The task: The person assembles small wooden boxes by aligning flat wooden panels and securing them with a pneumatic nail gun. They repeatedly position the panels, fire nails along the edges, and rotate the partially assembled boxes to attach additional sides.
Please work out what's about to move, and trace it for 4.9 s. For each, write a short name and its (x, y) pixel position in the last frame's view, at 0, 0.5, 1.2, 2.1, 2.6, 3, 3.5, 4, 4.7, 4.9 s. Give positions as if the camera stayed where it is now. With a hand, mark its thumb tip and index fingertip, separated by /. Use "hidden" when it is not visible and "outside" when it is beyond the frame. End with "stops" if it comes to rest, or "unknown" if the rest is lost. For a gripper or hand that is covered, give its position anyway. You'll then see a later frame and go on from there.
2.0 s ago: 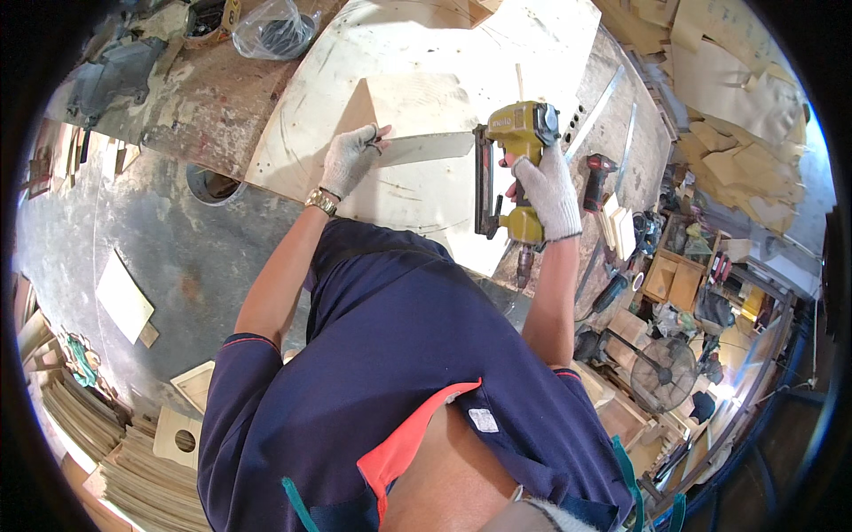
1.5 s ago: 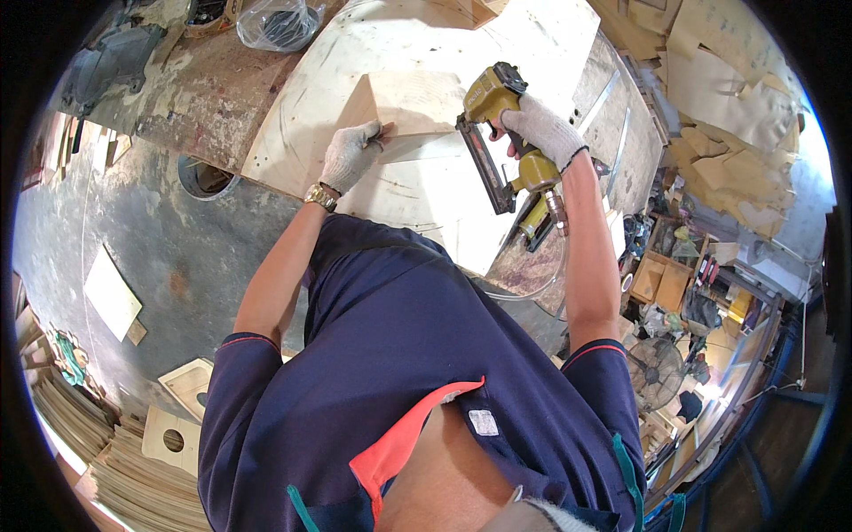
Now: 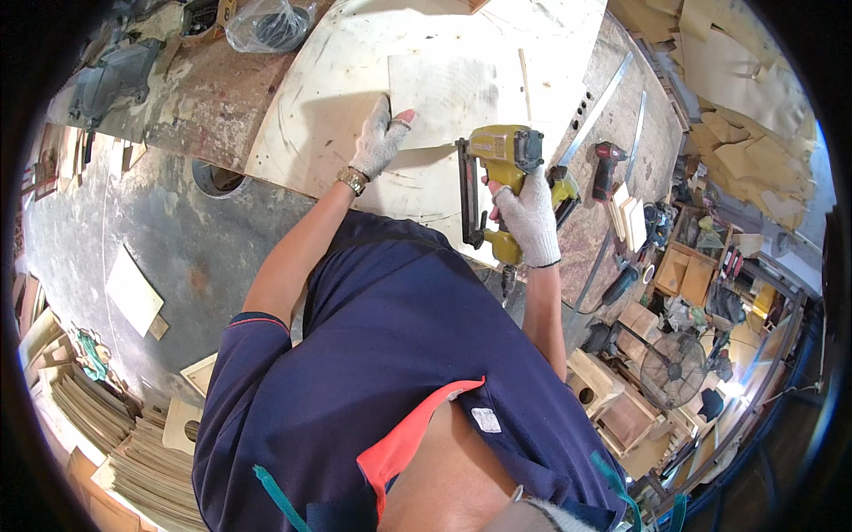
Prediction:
yellow pneumatic nail gun: (498, 180) (485, 175) (457, 174) (499, 181) (481, 194) stops
partly assembled wooden box: (441, 100) (442, 96) (441, 90) (374, 96) (385, 102) (379, 76) (388, 79) (419, 68) (415, 78) (411, 78)
small rectangular plywood panel: (524, 84) (524, 84) (524, 84) (524, 84) (524, 84) (528, 85) (521, 86) (426, 119) (416, 121) (412, 120)
left hand: (414, 114)/(386, 97) (415, 113)/(396, 98) (416, 112)/(411, 95) (385, 147)/(375, 150) (340, 85)/(346, 96) (339, 98)/(343, 97) (331, 98)/(335, 101) (362, 95)/(360, 104) (366, 116)/(365, 105) (359, 118)/(358, 98)
right hand: (494, 183)/(506, 164) (479, 177)/(493, 157) (452, 178)/(467, 154) (484, 207)/(515, 167) (504, 157)/(536, 149) (518, 110)/(550, 107) (540, 118)/(506, 103) (471, 131)/(463, 131) (469, 111)/(457, 114) (464, 113)/(457, 117)

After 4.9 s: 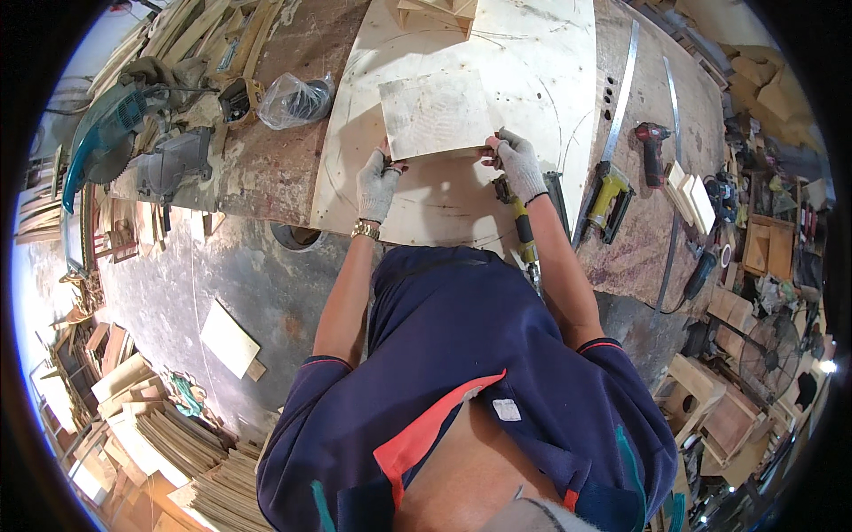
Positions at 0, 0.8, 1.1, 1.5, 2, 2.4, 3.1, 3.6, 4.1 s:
left hand: (399, 163)/(394, 146) (392, 160)/(389, 168) (384, 158)/(389, 161) (389, 164)/(389, 167) (396, 169)/(393, 170) (395, 165)/(388, 167) (387, 160)/(382, 176) stops

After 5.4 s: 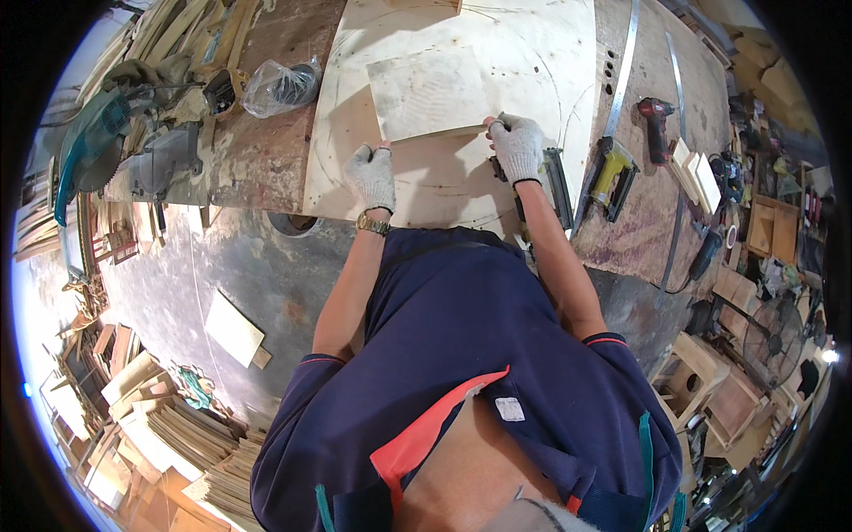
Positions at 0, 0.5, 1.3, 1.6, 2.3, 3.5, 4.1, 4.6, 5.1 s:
yellow pneumatic nail gun: (527, 199) (527, 199) (527, 199) (527, 199) (527, 199) (534, 150) (526, 147) (553, 201) (532, 142)
partly assembled wooden box: (426, 93) (427, 94) (424, 92) (422, 92) (422, 93) (437, 93) (434, 87) (437, 94) (443, 95)
small rectangular plywood panel: (439, 134) (439, 134) (475, 129) hidden hidden hidden hidden (453, 136) (461, 134)
left hand: (385, 143)/(384, 151) (387, 142)/(384, 154) (466, 131)/(463, 116) (469, 129)/(461, 115) (470, 130)/(461, 119) (474, 134)/(473, 120) (473, 132)/(470, 116) (403, 151)/(401, 130) (424, 149)/(424, 132)
right hand: (487, 118)/(492, 129) (488, 118)/(491, 129) (492, 124)/(494, 125) (485, 131)/(485, 121) (487, 130)/(488, 122) (542, 151)/(538, 129) (533, 150)/(534, 125) (552, 203)/(558, 174) (538, 146)/(534, 125)

